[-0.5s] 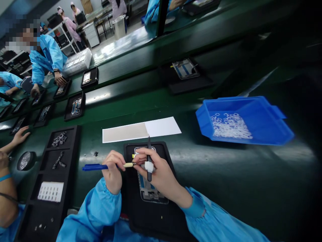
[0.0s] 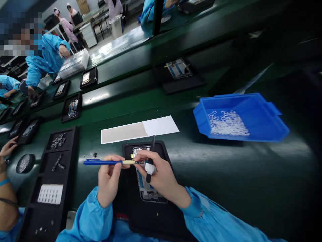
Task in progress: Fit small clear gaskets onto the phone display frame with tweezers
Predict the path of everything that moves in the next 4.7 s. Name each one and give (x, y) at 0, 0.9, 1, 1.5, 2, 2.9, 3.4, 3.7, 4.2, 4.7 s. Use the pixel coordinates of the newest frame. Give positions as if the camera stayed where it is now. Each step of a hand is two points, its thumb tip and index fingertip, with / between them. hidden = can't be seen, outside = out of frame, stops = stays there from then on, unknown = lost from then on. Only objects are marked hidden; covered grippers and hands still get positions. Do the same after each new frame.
blue pen-like tool with cream tip: (109, 163) (112, 172) (111, 166) (109, 163) (121, 160) (139, 156) (142, 158) (147, 159) (149, 161) (147, 155)
black tweezers with white wrapped grip: (150, 166) (155, 160) (156, 161) (252, 120) (162, 149) (162, 155) stops
tiny black phone component: (136, 163) (138, 159) (139, 161) (137, 163) (143, 156) (153, 153) hidden hidden hidden hidden
left hand: (119, 162)/(119, 161) (124, 167)/(122, 167) (122, 163)/(119, 163) (119, 163)/(114, 160) (128, 159)/(128, 158) (145, 156)/(149, 152) (146, 158)/(151, 153) (145, 158)/(153, 155) (147, 158)/(155, 158) (149, 155)/(152, 154)
right hand: (138, 162)/(135, 152) (140, 158)/(141, 148) (141, 158)/(141, 149) (235, 119)/(239, 108) (162, 148)/(152, 147) (160, 156)/(150, 150) (160, 155)/(151, 150) (160, 155)/(151, 151) (161, 155)/(152, 152) (161, 157)/(149, 152)

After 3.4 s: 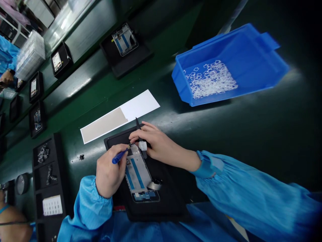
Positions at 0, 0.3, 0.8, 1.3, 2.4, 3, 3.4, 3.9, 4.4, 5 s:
blue pen-like tool with cream tip: (120, 156) (126, 155) (129, 156) (126, 149) (133, 156) (130, 170) (130, 170) (131, 170) (134, 160) (123, 205)
black tweezers with white wrapped grip: (142, 143) (142, 143) (142, 143) (141, 144) (159, 139) (148, 144) (147, 147) (147, 149) (162, 136) (168, 137)
left hand: (125, 153)/(128, 147) (125, 153)/(131, 149) (126, 153)/(133, 150) (127, 149)/(130, 147) (123, 154)/(129, 146) (120, 160)/(127, 158) (121, 160)/(127, 158) (120, 161)/(127, 157) (122, 159)/(130, 146) (129, 201)/(116, 172)
right hand: (141, 142)/(130, 142) (142, 142)/(130, 142) (142, 142)/(131, 143) (143, 144)/(129, 144) (139, 138)/(139, 137) (133, 146)/(138, 147) (133, 148)/(137, 149) (132, 149)/(136, 150) (143, 134)/(144, 135) (148, 131)/(144, 128)

